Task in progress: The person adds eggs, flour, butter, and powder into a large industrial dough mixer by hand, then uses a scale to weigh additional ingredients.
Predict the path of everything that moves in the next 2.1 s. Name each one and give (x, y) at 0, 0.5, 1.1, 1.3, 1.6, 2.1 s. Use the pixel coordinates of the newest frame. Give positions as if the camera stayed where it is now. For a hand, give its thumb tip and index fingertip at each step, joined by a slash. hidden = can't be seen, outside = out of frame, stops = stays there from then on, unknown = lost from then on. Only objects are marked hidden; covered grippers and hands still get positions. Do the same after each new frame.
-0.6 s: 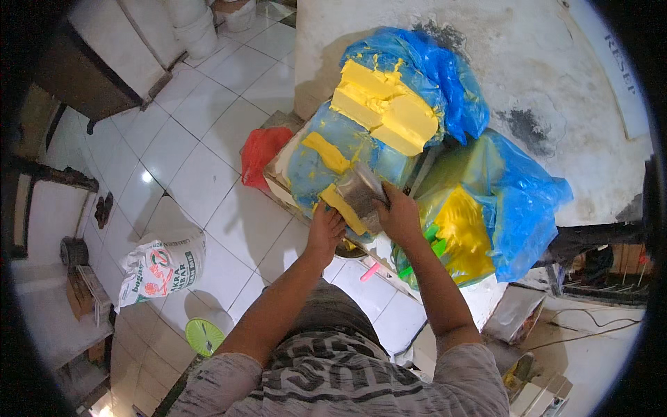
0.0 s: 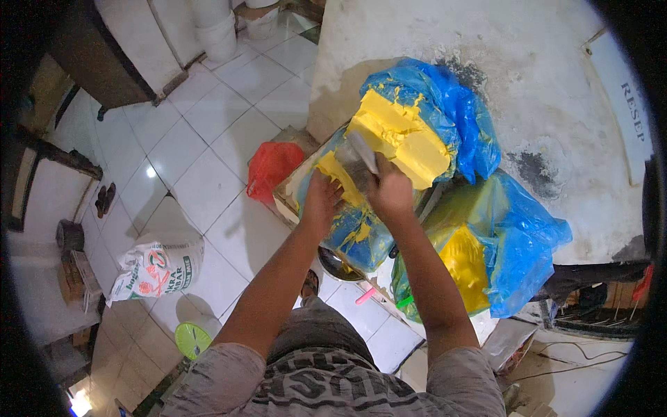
metal dough scraper: (356, 161) (348, 167) (411, 160) (402, 167) (263, 217) outside
slab of yellow butter slices: (340, 177) (334, 182) (375, 160) (364, 165) (225, 222) outside
left hand: (316, 171)/(336, 177) (306, 222)/(295, 222) (311, 225)/(303, 225) (291, 205)/(302, 198) (168, 320)/(189, 284) unknown
right hand: (370, 176)/(378, 157) (359, 180)/(364, 159) (428, 158)/(425, 148) (415, 168)/(407, 158) (270, 222)/(256, 207) outside

